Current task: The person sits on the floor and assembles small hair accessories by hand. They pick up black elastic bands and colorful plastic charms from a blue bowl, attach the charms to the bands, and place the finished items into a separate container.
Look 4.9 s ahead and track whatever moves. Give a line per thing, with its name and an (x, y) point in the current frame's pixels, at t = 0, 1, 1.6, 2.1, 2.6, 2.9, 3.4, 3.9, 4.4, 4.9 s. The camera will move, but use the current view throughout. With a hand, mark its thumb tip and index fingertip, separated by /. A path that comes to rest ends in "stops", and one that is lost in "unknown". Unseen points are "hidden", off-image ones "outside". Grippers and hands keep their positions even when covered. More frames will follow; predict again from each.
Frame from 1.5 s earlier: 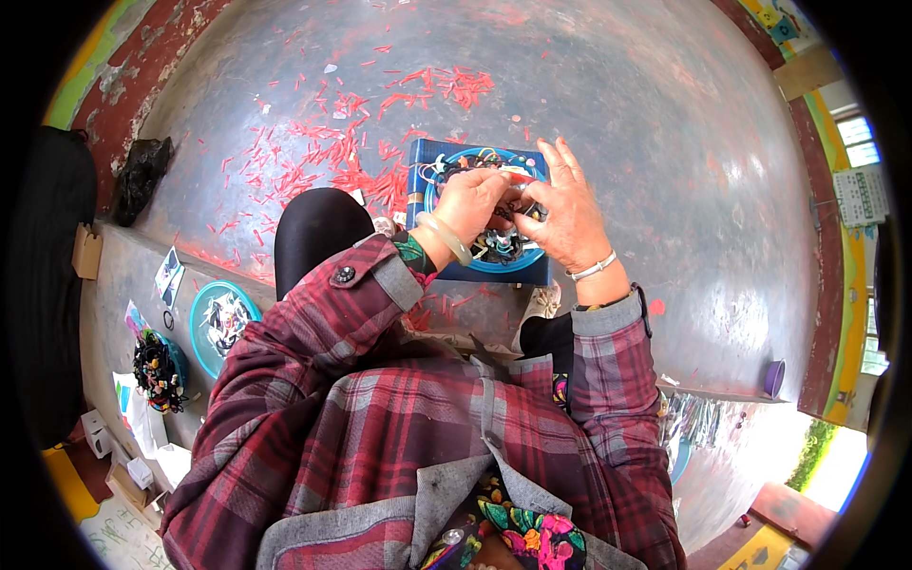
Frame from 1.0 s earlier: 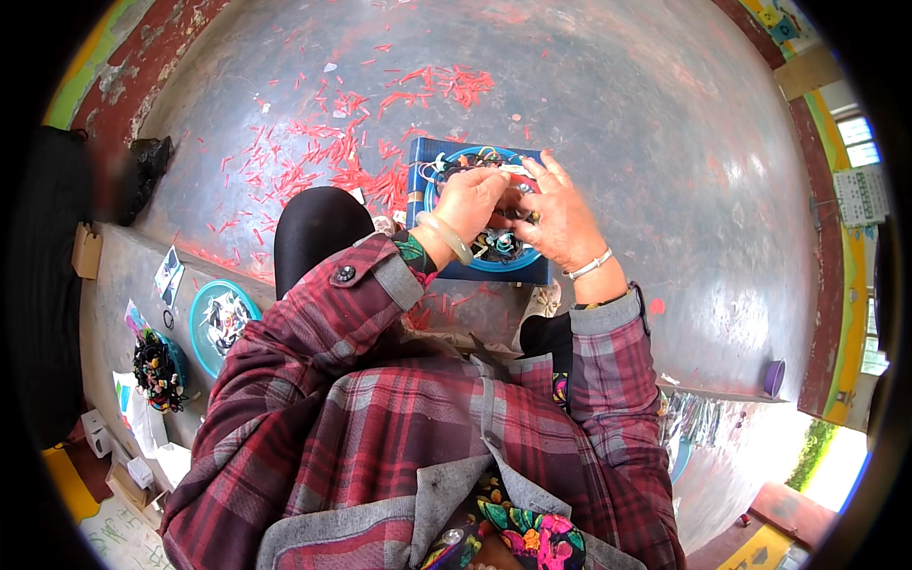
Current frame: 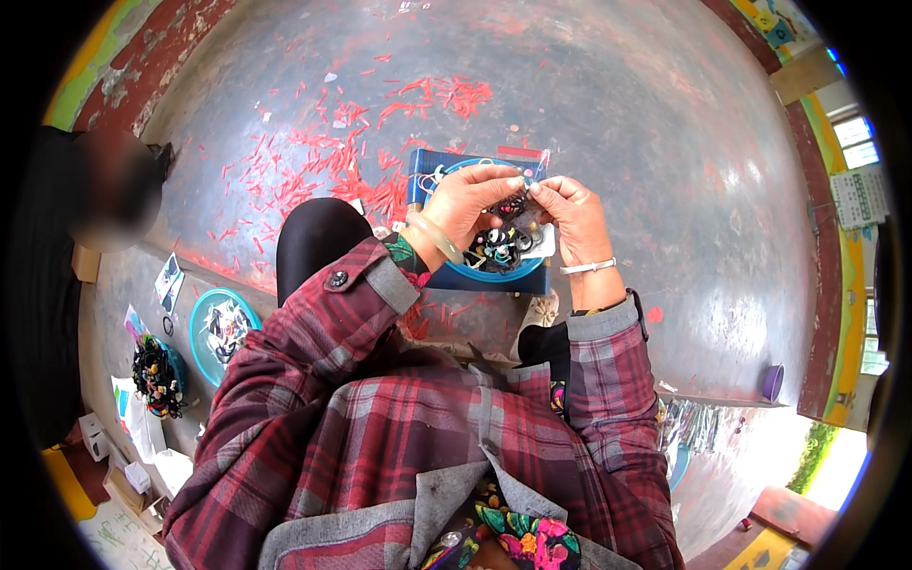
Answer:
clear plastic packet with black hair ties: (517, 184) (502, 170) (505, 175) (522, 199) (513, 197) (510, 198) hidden hidden hidden (519, 203)
left hand: (510, 178)/(516, 175) (479, 159)/(492, 156) (481, 153)/(494, 154) (511, 183)/(527, 185) (510, 195)/(521, 195) (513, 204)/(520, 200) (510, 212)/(513, 208) (510, 212)/(515, 210) (510, 214)/(515, 208) (516, 202)/(520, 202)
right hand: (535, 187)/(535, 190) (525, 192)/(519, 195) (523, 197)/(514, 196) (543, 182)/(535, 185) (526, 194)/(527, 186) (520, 201)/(522, 194) (519, 205)/(525, 208) (521, 207)/(526, 207) (521, 208)/(526, 208) (530, 200)/(528, 191)

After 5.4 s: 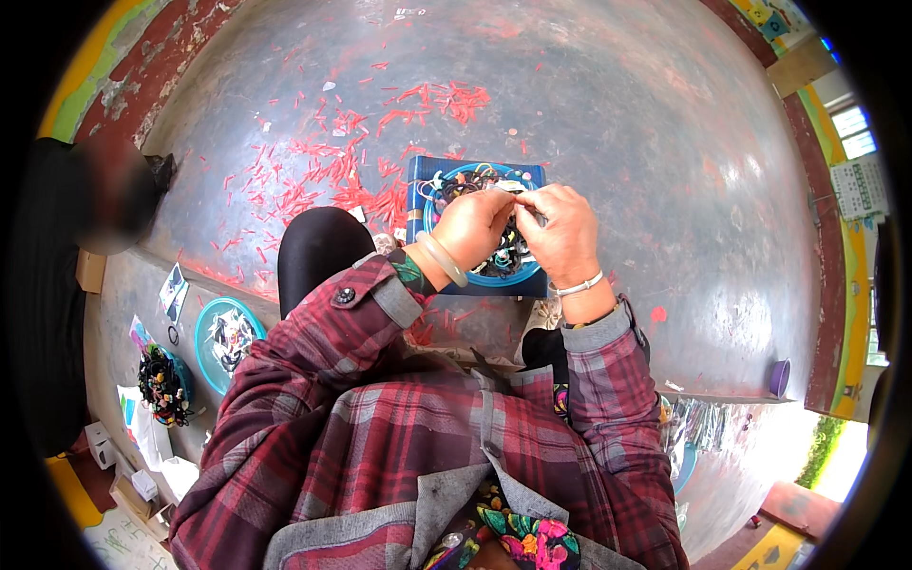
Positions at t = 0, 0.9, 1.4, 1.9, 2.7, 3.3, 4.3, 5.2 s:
clear plastic packet with black hair ties: (513, 208) (494, 200) (501, 197) (502, 198) (509, 197) (521, 201) (525, 203) (512, 205)
thin red peel-off strip: hidden (594, 181) (603, 202) hidden hidden hidden hidden hidden
left hand: (509, 209)/(514, 202) (485, 178)/(497, 181) (487, 180)/(501, 182) (488, 181)/(501, 184) (484, 165)/(502, 167) (508, 181)/(516, 176) (494, 175)/(513, 169) (509, 188)/(516, 185)
right hand: (524, 206)/(523, 196) (603, 176)/(603, 179) (615, 200)/(621, 206) (628, 202)/(626, 187) (602, 167)/(592, 164) (539, 188)/(536, 188) (548, 195)/(536, 187) (523, 195)/(522, 191)

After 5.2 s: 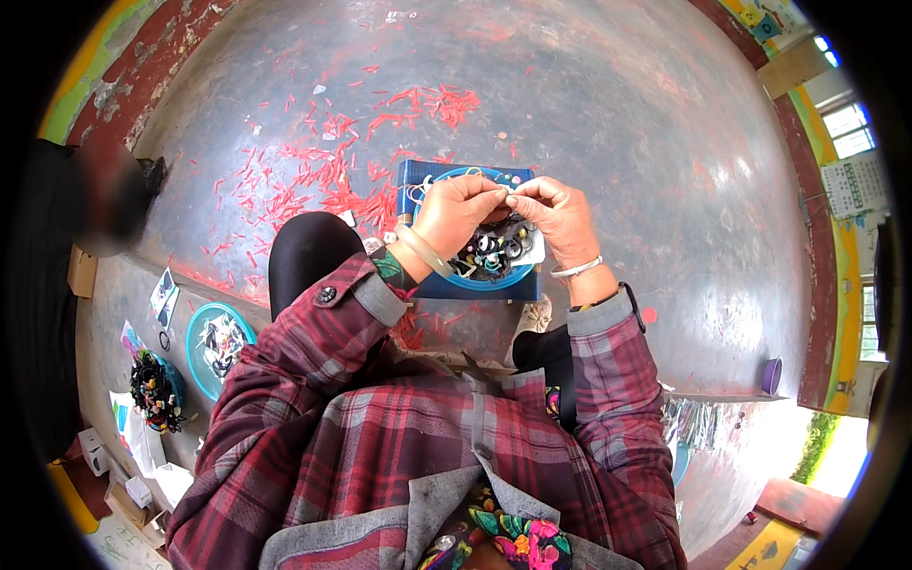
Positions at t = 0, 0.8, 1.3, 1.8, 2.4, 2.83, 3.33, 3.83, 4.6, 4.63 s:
clear plastic packet with black hair ties: (502, 209) (476, 169) (208, 219) (207, 369) hidden hidden hidden hidden hidden hidden
left hand: (499, 192)/(505, 190) (454, 146)/(463, 154) (178, 214)/(197, 204) (184, 358)/(189, 355) (176, 250)/(183, 241) (449, 179)/(454, 184) (448, 205)/(445, 201) (453, 207)/(449, 205) (462, 201)/(455, 202) (463, 199)/(458, 198)
right hand: (513, 200)/(512, 196) (569, 176)/(567, 179) (555, 183)/(554, 188) (546, 185)/(548, 192) (555, 177)/(553, 183) (556, 185)/(555, 193) (548, 237)/(557, 243) (540, 236)/(548, 242) (569, 201)/(568, 203) (565, 199)/(564, 202)

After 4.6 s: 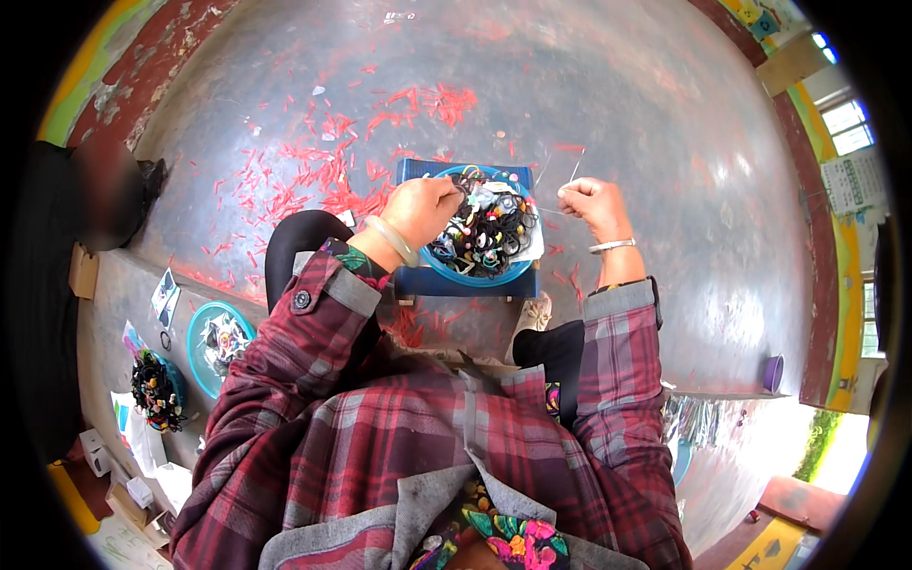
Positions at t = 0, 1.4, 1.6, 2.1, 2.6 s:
clear plastic bag with red seal: (560, 178) (494, 162) (494, 167) stops
left hand: (459, 195)/(454, 195) (468, 181)/(475, 179) (471, 183)/(477, 183) (477, 184)/(483, 185) (476, 186)/(475, 191)
right hand: (561, 195)/(559, 198) (489, 194)/(494, 194) (489, 199)/(498, 198) stops

